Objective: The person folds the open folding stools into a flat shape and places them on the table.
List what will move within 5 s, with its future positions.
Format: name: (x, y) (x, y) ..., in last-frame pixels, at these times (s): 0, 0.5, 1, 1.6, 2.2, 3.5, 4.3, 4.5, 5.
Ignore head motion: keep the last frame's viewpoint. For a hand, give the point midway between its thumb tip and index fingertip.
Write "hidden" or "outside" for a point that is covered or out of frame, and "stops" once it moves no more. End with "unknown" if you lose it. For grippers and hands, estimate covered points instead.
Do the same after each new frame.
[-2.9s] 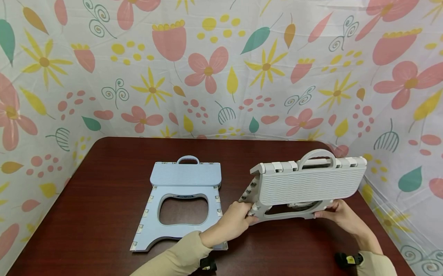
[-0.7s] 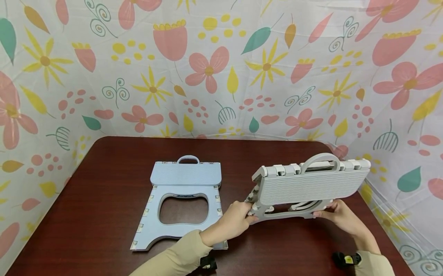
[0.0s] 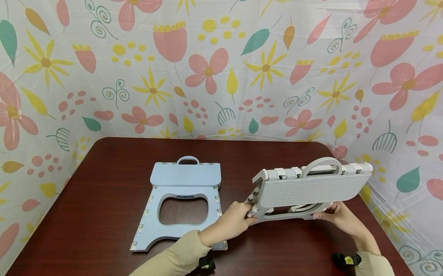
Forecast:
left hand: (265, 218) (263, 220) (256, 221) (252, 213) (261, 213) stops

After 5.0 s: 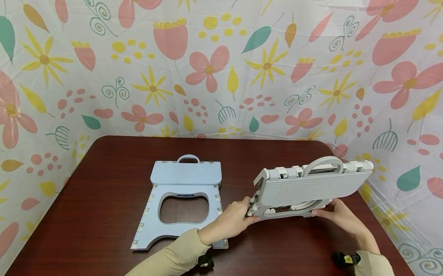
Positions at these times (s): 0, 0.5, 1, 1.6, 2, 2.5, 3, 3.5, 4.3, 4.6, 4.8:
light gray folding stool: (307, 195) (309, 196) (308, 196) (308, 196) (308, 196) (308, 194) (306, 192) (305, 192) (301, 189) (298, 187) (297, 186)

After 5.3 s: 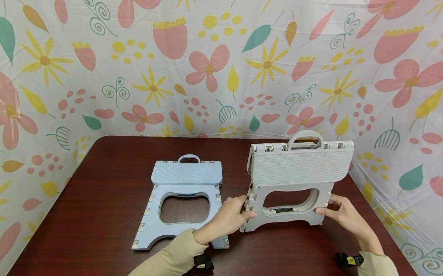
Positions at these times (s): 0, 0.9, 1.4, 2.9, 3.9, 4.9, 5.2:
light gray folding stool: (296, 184) (293, 183) (293, 182) (290, 182) (287, 183) stops

